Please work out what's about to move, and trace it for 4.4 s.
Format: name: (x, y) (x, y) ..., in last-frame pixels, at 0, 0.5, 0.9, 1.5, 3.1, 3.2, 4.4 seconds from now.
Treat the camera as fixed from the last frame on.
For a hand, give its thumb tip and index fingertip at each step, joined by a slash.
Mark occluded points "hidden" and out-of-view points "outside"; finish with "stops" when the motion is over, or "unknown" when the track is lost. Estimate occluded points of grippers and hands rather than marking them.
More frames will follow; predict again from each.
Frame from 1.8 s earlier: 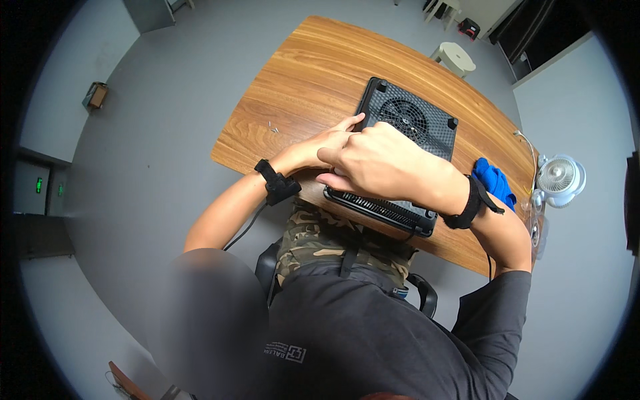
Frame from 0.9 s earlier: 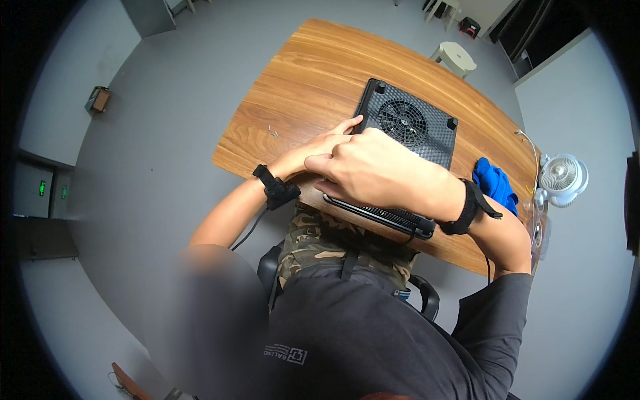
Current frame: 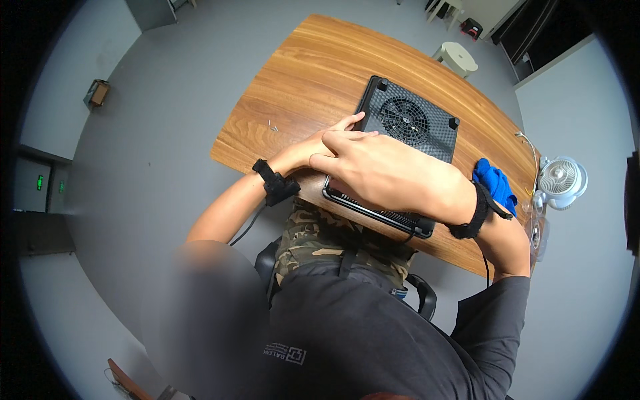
red and white handled screwdriver: hidden hidden hidden hidden (375, 137) (377, 136) (413, 126)
left hand: (360, 163)/(375, 137) (356, 166)/(375, 137) (355, 164)/(366, 121) (357, 163)/(372, 134) (271, 132)/(273, 124) (272, 132)/(274, 124) (330, 123)/(332, 120)
right hand: (330, 187)/(326, 163) (333, 190)/(324, 163) (330, 172)/(341, 150) (326, 176)/(344, 155) (386, 136)/(398, 126) (387, 137)/(398, 126) (429, 132)/(433, 118)

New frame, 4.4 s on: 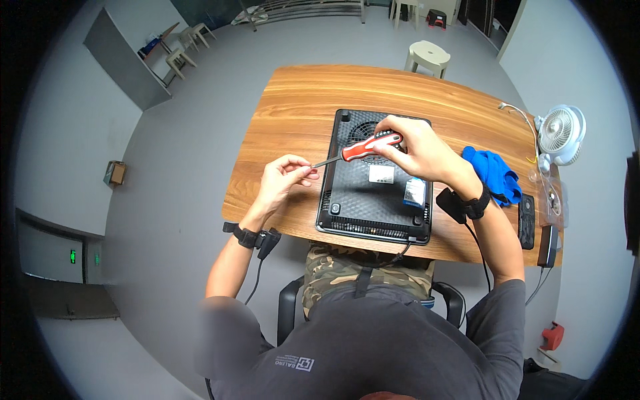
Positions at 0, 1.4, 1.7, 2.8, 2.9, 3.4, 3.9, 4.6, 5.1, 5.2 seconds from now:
red and white handled screwdriver: (362, 149) (471, 207) (461, 224) (449, 224) (450, 227) (448, 224) stops
small metal screw: (309, 168) (433, 218) hidden hidden hidden hidden hidden hidden hidden hidden
left hand: (306, 167)/(308, 164) (390, 217)/(413, 196) (393, 230)/(423, 212) stops
right hand: (376, 149)/(380, 134) (482, 210)/(486, 190) (469, 233)/(474, 214) (448, 234)/(462, 215) (454, 236)/(461, 215) (441, 233)/(464, 217) (449, 224)/(453, 204) (443, 225)/(461, 205) (444, 224)/(455, 202) (441, 225)/(455, 206)

